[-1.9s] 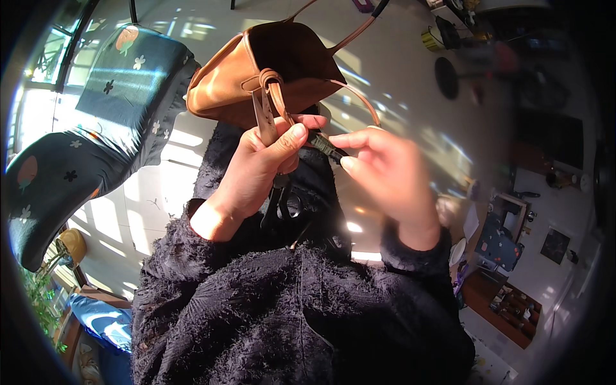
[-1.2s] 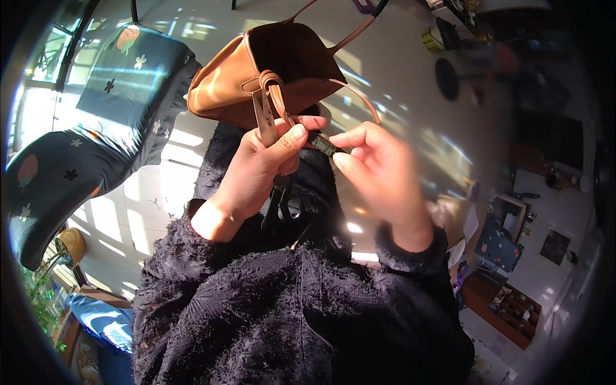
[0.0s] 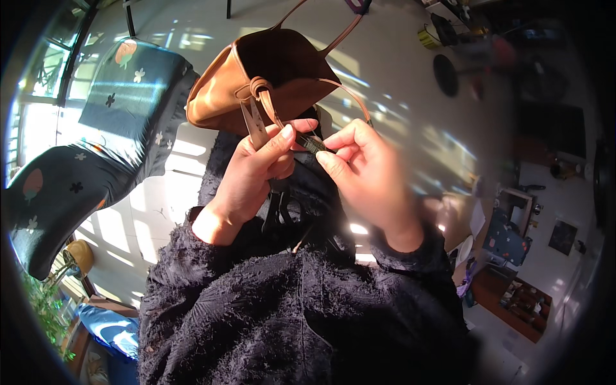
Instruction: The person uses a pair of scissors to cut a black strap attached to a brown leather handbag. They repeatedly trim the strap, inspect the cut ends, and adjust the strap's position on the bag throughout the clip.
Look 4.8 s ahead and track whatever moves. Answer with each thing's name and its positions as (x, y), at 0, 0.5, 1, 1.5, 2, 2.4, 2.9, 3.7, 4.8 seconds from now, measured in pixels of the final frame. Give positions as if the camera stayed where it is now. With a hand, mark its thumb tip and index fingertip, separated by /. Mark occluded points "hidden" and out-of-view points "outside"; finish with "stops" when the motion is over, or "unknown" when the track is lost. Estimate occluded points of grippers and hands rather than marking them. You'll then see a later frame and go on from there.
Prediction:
brown leather handbag: (262, 81) (264, 78) (267, 76) (269, 76) (265, 102) (257, 100) (264, 99) (259, 97) (219, 122)
black-handled scissors: (269, 168) (271, 168) (270, 169) (274, 170) (253, 211) (241, 256) (241, 224) (278, 179) (297, 178)
left hand: (291, 133)/(312, 126) (308, 148)/(311, 129) (298, 137)/(304, 123) (302, 142)/(310, 130) (303, 259)/(329, 219) (317, 316)/(334, 289) (294, 296)/(327, 246) (296, 141)/(320, 125) (288, 86)/(301, 107)
right hand: (322, 153)/(331, 150) (311, 152)/(333, 142) (330, 143)/(338, 139) (323, 122)/(322, 127) (346, 294)/(348, 289) (381, 353)/(379, 351) (393, 354)/(373, 347) (355, 143)/(362, 139) (340, 130)/(346, 122)

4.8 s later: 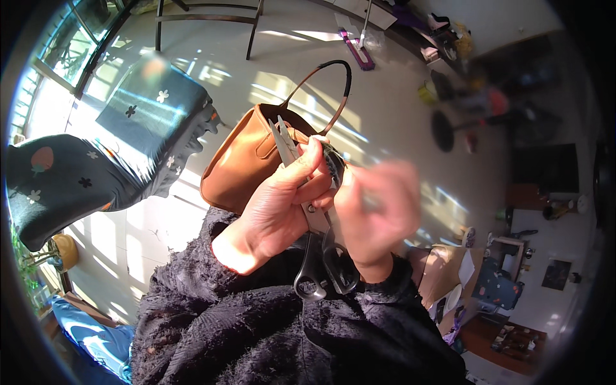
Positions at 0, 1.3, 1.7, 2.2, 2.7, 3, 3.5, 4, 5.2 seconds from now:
brown leather handbag: (256, 157) (247, 158) (248, 158) (246, 158) (247, 157) (248, 154) (246, 147) (251, 144) (257, 151)
black-handled scissors: (311, 210) (307, 208) (307, 208) (305, 207) (304, 205) (295, 201) (278, 199) (283, 200) (296, 192)
left hand: (313, 138)/(321, 155) (310, 137)/(308, 155) (310, 136)/(307, 156) (308, 137)/(307, 157) (306, 132)/(305, 159) (304, 138)/(298, 151) (304, 140)/(303, 156) (306, 136)/(317, 140) (298, 114)/(302, 131)
right hand: (348, 176)/(354, 170) (342, 164)/(351, 164) (341, 162)/(350, 163) (337, 162)/(345, 160) (336, 159)/(342, 159) (333, 159)/(341, 157) (343, 166)/(341, 157) (350, 163)/(349, 157) (331, 124)/(339, 131)

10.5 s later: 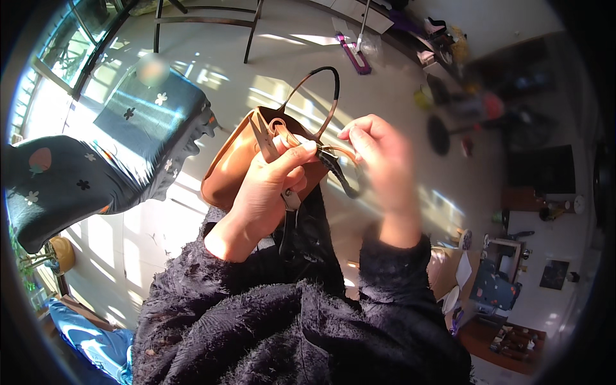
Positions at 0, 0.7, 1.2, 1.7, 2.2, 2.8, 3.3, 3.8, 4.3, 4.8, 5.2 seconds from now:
brown leather handbag: (250, 156) (255, 152) (253, 154) (253, 154) (259, 154) (259, 152) (260, 153) (261, 157) (264, 155) stops
black-handled scissors: (287, 193) (278, 196) (280, 200) (278, 200) (277, 204) (280, 195) (279, 197) (279, 202) (281, 207) (282, 208) (281, 215)
left hand: (309, 147)/(305, 146) (302, 159)/(309, 134) (307, 163)/(312, 138) (307, 179)/(305, 137) (308, 181)/(316, 166) (308, 166)/(313, 142) (311, 168)/(316, 155) (316, 180)/(320, 168) (313, 173)/(323, 165) (308, 170)/(325, 172) (309, 179)/(323, 179)
right hand: (350, 131)/(346, 139) (325, 178)/(325, 171) (317, 167)/(322, 167) (320, 165)/(321, 164) (317, 152)/(314, 159) (319, 186)/(327, 192) (316, 183)/(325, 190) (318, 151)/(324, 155) (344, 108)/(337, 124) (314, 131)/(312, 146) (373, 90)/(365, 98)

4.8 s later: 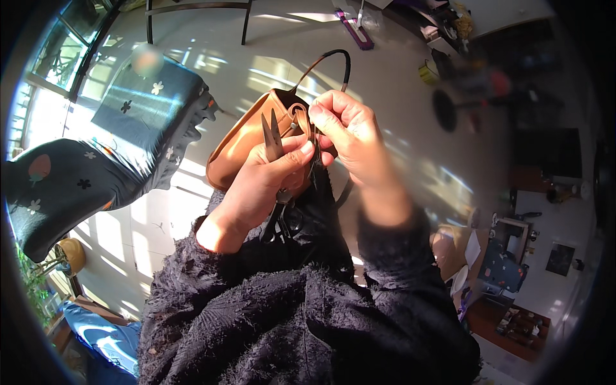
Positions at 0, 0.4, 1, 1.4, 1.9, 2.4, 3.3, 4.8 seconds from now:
brown leather handbag: (260, 136) (263, 139) (262, 135) (267, 134) (265, 134) (264, 136) (266, 136) (275, 135)
left hand: (308, 148)/(327, 149) (310, 158)/(325, 157) (298, 144)/(314, 141) (302, 153)/(315, 140) (312, 164)/(318, 139) (310, 150)/(319, 140) (300, 149)/(314, 146) (309, 148)/(319, 137)
right hand: (313, 106)/(312, 122) (375, 60)/(367, 69) (327, 160)/(328, 163) (310, 171)/(313, 175) (316, 146)/(315, 149) (327, 136)/(318, 140) (342, 130)/(332, 135) (340, 169)/(341, 171)

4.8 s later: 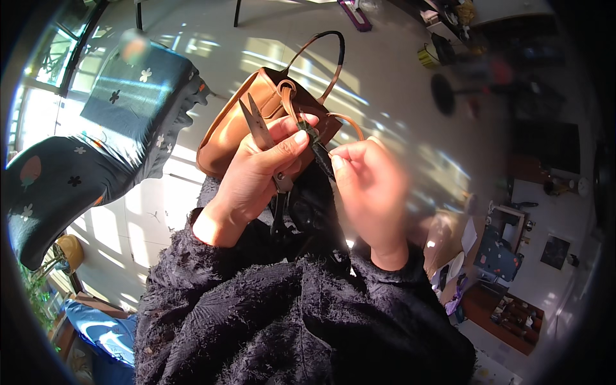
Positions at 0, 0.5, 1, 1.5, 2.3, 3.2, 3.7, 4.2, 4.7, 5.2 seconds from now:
brown leather handbag: (265, 120) (266, 119) (267, 119) (266, 119) (269, 119) (270, 119) (263, 120) (279, 120) (297, 127) (305, 128)
black-handled scissors: (280, 177) (281, 178) (280, 179) (278, 175) (277, 176) (278, 177) (273, 172) (274, 169) (329, 229) (353, 198)
left hand: (303, 135)/(313, 121) (302, 135)/(313, 124) (301, 141)/(312, 128) (297, 134)/(309, 122) (298, 135)/(311, 123) (299, 139)/(312, 126) (291, 127)/(304, 115) (290, 127)/(301, 114) (268, 116)/(284, 102) (282, 124)/(295, 110)
right hand: (337, 157)/(337, 160) (332, 156)/(337, 159) (321, 150)/(331, 156) (333, 164)/(344, 175) (332, 161)/(342, 168) (319, 152)/(332, 161) (308, 198)/(319, 191) (281, 222)/(294, 197) (361, 257)/(360, 242) (384, 248)/(365, 242)

